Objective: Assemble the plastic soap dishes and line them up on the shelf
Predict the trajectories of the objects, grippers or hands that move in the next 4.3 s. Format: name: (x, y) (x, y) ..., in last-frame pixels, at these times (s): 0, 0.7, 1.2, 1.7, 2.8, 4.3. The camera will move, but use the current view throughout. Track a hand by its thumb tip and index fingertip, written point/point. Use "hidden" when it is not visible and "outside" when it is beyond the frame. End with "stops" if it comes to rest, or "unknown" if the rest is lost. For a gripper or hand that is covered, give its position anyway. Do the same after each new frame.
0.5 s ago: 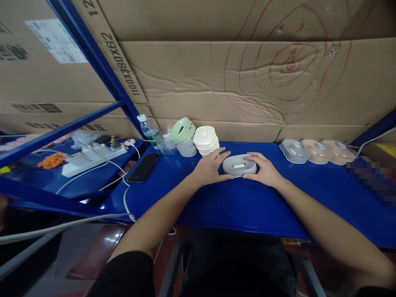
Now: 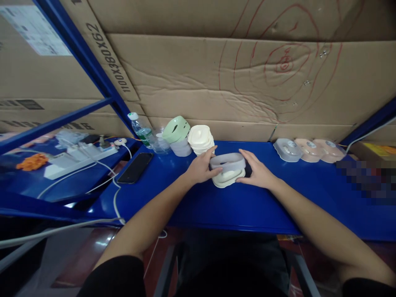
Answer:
gray slotted soap dish base: (227, 163) (158, 122) (175, 129) (172, 127) (175, 124) (178, 123)
cream soap dish tray: (228, 177) (226, 173) (231, 164) (209, 122) (199, 132) (202, 132)
left hand: (222, 168)/(218, 146) (162, 130)/(145, 126) (183, 140)/(169, 129) (180, 138)/(164, 126) (184, 140)/(164, 124) (183, 140)/(165, 125)
right hand: (237, 181)/(239, 149) (241, 178)/(235, 171) (239, 172)/(239, 169) (209, 134)/(213, 132) (198, 146)/(209, 128) (279, 149)/(288, 144)

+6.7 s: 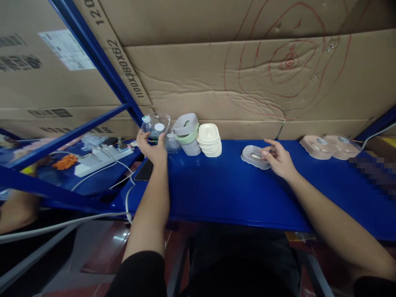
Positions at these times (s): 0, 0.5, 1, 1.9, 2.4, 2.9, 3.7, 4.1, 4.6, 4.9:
clear lid with round sticker: (158, 127) (169, 136) (172, 140) stops
gray slotted soap dish base: (256, 157) (255, 157) (255, 157) (239, 166) (239, 157) (145, 114) (185, 120) stops
cream soap dish tray: hidden hidden hidden hidden (240, 169) (239, 168) (240, 163) (233, 132) (208, 130) (206, 130)
left hand: (162, 135)/(150, 134) (171, 138)/(160, 133) (167, 137)/(157, 131) (234, 181)/(236, 156) (227, 163)/(225, 157) (150, 129)/(151, 132) (185, 133)/(167, 120) (184, 133)/(167, 122) (187, 135)/(170, 122) (188, 135)/(171, 122)
right hand: (262, 152)/(262, 141) (258, 156)/(259, 143) (258, 156)/(260, 142) (244, 179)/(241, 156) (257, 163)/(252, 144) (252, 181)/(243, 163) (249, 173)/(248, 171) (233, 146)/(235, 143) (209, 141)/(210, 136) (205, 141)/(208, 127)

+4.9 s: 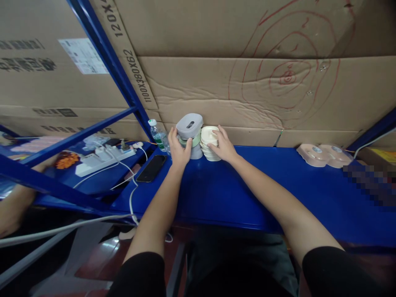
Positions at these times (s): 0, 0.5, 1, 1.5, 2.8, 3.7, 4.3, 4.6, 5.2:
clear lid with round sticker: (313, 152) (313, 152) (298, 150) (252, 163) (216, 176) (205, 170) stops
pink slotted soap dish base: (312, 157) (312, 157) (297, 155) (252, 167) (249, 166) (242, 166) (249, 159) (253, 153) (248, 160)
cream soap dish tray: hidden hidden hidden hidden hidden hidden (245, 173) (247, 174) (244, 183)
left hand: (192, 139)/(177, 126) (191, 140)/(176, 128) (218, 158)/(215, 146) (230, 169)/(231, 158) (211, 168)/(214, 166) (235, 181)/(233, 152) (240, 183)/(235, 149) (240, 186)/(238, 154) (231, 173)/(234, 164)
right hand: (208, 145)/(211, 132) (255, 146)/(262, 133) (291, 156)/(302, 150) (253, 174)/(251, 160) (250, 179)/(249, 158) (245, 182)/(244, 157) (254, 168)/(252, 155) (258, 160)/(256, 153) (250, 163)/(250, 158)

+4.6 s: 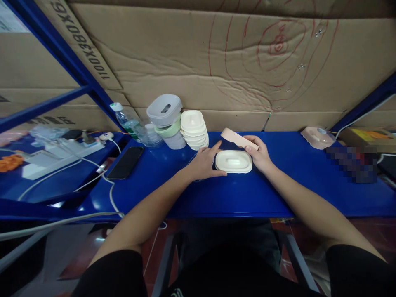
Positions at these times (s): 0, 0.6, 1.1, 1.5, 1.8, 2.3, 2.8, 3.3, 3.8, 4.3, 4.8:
pink slotted soap dish base: (239, 139) (234, 148) (236, 147) (246, 143) (243, 144) (239, 144) (228, 146) (226, 142) (220, 137) stops
cream soap dish tray: (234, 162) (230, 171) (223, 167) (226, 168) (224, 162) (219, 170) stops
clear lid with round sticker: (319, 134) (319, 134) (319, 134) (319, 134) (319, 134) (319, 134) (319, 134) (319, 134) (319, 134) (323, 136) (292, 141)
pink slotted soap dish base: (318, 139) (318, 139) (318, 139) (318, 139) (318, 139) (318, 139) (318, 139) (318, 139) (318, 139) (322, 141) (291, 145)
left hand: (227, 175)/(224, 141) (217, 162)/(220, 153) (211, 155)/(213, 152) (225, 178)/(225, 167) (221, 170)/(221, 168) (221, 171)/(212, 173) (219, 169)/(215, 168) (219, 168)/(217, 162) stops
right hand: (245, 147)/(243, 139) (236, 151)/(237, 145) (247, 137)/(240, 144) (258, 131)/(260, 137) (254, 135)/(255, 136) (247, 147)/(256, 137) (241, 154)/(238, 146) (235, 156)/(232, 147) (232, 162)/(226, 149) (290, 133)/(303, 125) (283, 134)/(295, 130)

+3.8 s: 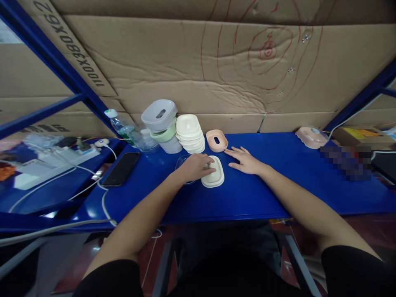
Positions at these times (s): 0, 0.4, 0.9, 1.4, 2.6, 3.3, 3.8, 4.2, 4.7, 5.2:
clear lid with round sticker: (312, 134) (316, 137) (287, 142) (265, 143) (192, 156) (188, 167) (188, 165) (183, 162) stops
pink slotted soap dish base: (311, 139) (315, 142) (285, 146) (264, 148) (268, 147) (266, 147) (254, 144) (254, 131) (230, 163) (216, 137)
left hand: (214, 170)/(213, 164) (215, 171)/(214, 165) (214, 172)/(214, 164) (214, 171)/(214, 164) (185, 149)/(187, 145) (178, 161)/(168, 171) (181, 161)/(169, 175) (186, 149)/(178, 155) (215, 166)/(219, 156) (217, 153)/(209, 148)
right hand: (228, 165)/(222, 152) (285, 135)/(297, 126) (278, 136)/(289, 131) (259, 149)/(263, 136) (232, 162)/(230, 143) (261, 152)/(266, 139) (253, 147)/(255, 139) (258, 137)/(258, 134) (240, 154)/(242, 162) (221, 166)/(230, 138)

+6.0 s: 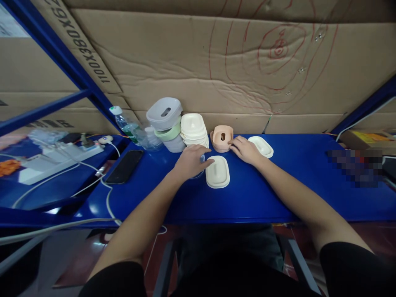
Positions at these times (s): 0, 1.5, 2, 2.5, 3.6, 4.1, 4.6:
cream soap dish tray: (261, 147) (261, 147) (258, 147) (249, 155) (217, 168) stops
left hand: (213, 160)/(212, 153) (213, 166)/(212, 159) (212, 165)/(210, 157) (211, 165)/(209, 158) (205, 158)/(207, 157) (207, 161)/(209, 156) (207, 157)/(205, 151)
right hand: (230, 146)/(228, 143) (232, 145)/(229, 137) (255, 157)/(257, 144) (250, 166)/(249, 166) (221, 186)/(218, 180) (222, 185)/(217, 180) (225, 178)/(220, 170)

